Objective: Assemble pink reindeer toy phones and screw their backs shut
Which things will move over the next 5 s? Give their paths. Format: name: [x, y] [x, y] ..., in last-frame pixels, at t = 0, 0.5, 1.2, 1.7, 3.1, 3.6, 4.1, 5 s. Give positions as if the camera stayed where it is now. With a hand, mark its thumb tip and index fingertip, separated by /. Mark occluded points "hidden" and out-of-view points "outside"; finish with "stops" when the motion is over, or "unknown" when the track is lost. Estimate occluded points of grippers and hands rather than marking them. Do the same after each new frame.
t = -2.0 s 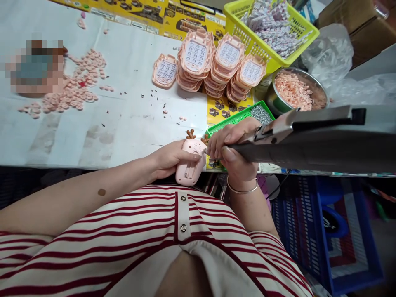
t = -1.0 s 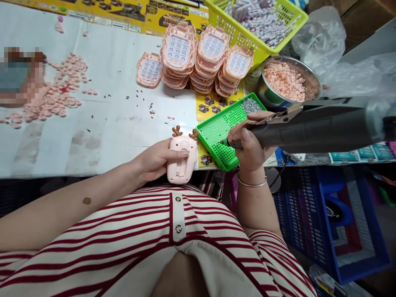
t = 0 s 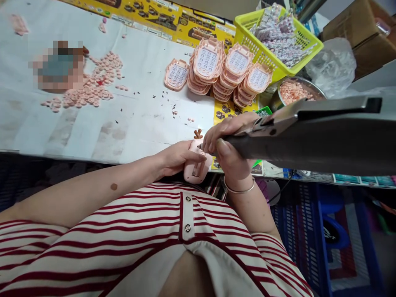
pink reindeer toy phone: hidden hidden [195, 147] [193, 143] [199, 149] [177, 130] [181, 133] [196, 135]
grey electric screwdriver: [325, 164] [321, 154] [329, 153] [338, 168] hidden hidden [355, 234] hidden

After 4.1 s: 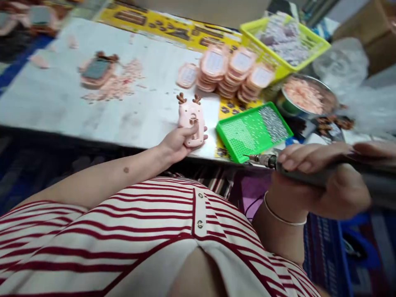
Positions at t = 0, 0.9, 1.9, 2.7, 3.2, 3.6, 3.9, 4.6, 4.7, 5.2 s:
pink reindeer toy phone: [192, 123] [205, 126] [203, 122] [204, 118] [201, 119] stops
grey electric screwdriver: [337, 172] hidden [339, 126] hidden hidden [325, 126] [370, 135] [341, 121] [335, 120] [367, 133]
left hand: [201, 124]/[201, 121] [209, 124]/[214, 121] [207, 121]/[212, 116] [210, 121]/[212, 119] [205, 117]/[208, 114] [203, 121]/[208, 115] [205, 121]/[209, 117] [205, 121]/[207, 114] [202, 119]/[206, 115] [202, 117]/[206, 115]

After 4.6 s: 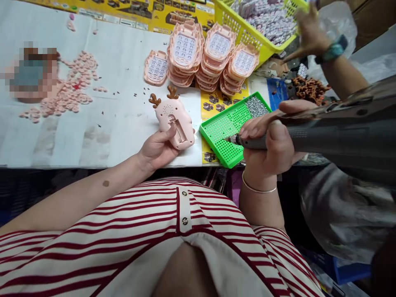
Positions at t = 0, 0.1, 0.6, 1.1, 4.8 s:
pink reindeer toy phone: [176, 124] [175, 124] [175, 125] [151, 122] hidden
grey electric screwdriver: hidden hidden [375, 136] [378, 156] hidden
left hand: [180, 124]/[182, 115] [177, 123]/[182, 116] [176, 121]/[182, 116] [144, 115]/[154, 109] unknown
right hand: [274, 125]/[276, 108] [262, 127]/[266, 110] [289, 131]/[308, 112] [295, 136]/[305, 127] unknown

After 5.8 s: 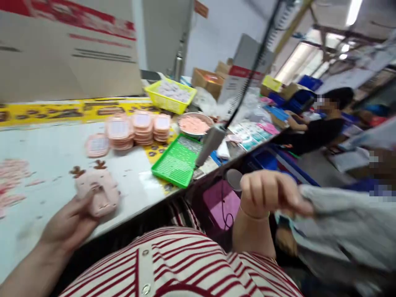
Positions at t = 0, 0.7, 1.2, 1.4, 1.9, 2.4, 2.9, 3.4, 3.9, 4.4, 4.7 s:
pink reindeer toy phone: [98, 191] [80, 192] [82, 191] [83, 191] [58, 185] [89, 181] [94, 185] [91, 204] [81, 190] [71, 188] [52, 189]
yellow basket of white keypads: [171, 95] [164, 82] [167, 91] [162, 89] [159, 92] stops
left hand: [93, 189]/[97, 175] [68, 186]/[74, 177] unknown
right hand: [286, 195]/[263, 188] [151, 85]/[156, 83] [165, 100]/[169, 98] [158, 88]/[166, 94] [16, 150]/[27, 134] [90, 186]/[86, 176] [100, 184]/[105, 175] [93, 207]/[95, 205] [82, 212]/[93, 206] [83, 199]/[85, 191] [83, 197]/[89, 184]

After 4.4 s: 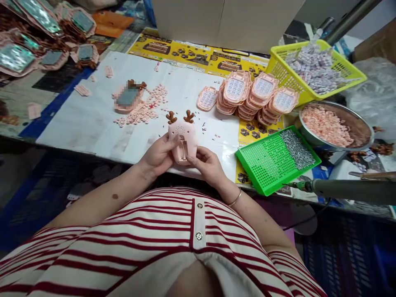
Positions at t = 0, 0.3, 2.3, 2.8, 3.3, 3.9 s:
pink reindeer toy phone: [183, 142] [174, 134] [163, 162] hidden hidden hidden
pink reindeer shell with green circuit board: [128, 97] [128, 97] [128, 97] [128, 97] [133, 98] [138, 92]
left hand: [184, 134]/[183, 131] [173, 126]/[172, 125] unknown
right hand: [185, 157]/[186, 148] [185, 155]/[190, 143] [173, 166]/[172, 169] [182, 155]/[191, 168] [184, 157]/[192, 169] [180, 159]/[191, 170]

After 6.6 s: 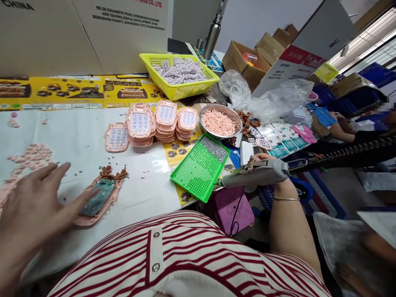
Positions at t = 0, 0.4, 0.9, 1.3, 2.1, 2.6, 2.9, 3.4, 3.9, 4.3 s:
pink reindeer shell with green circuit board: [99, 198] [100, 193] [100, 193] [100, 193] [100, 193] [96, 185] [85, 182] [76, 194] outside outside
pink front shell with white keypad: [117, 138] [117, 138] [117, 138] [117, 138] [117, 138] [117, 138] [117, 138] [117, 138] [108, 126] [72, 161]
yellow basket of white keypads: [179, 75] [179, 75] [179, 75] [182, 65] [188, 74] [184, 74] stops
metal bowl of pink buttons: [220, 122] [221, 120] [218, 120] [214, 117] stops
left hand: [97, 187]/[72, 158] [110, 183]/[88, 165] [91, 204]/[65, 182] [84, 201]/[56, 182] [86, 198]/[67, 184] [109, 191]/[87, 173] [104, 189]/[64, 167] [93, 200]/[83, 164] [10, 197]/[44, 176] [22, 188]/[45, 175]
right hand: [250, 153]/[252, 161] [223, 134]/[223, 133] [209, 115]/[208, 112] [182, 94]/[179, 79] [207, 102]/[204, 99] unknown

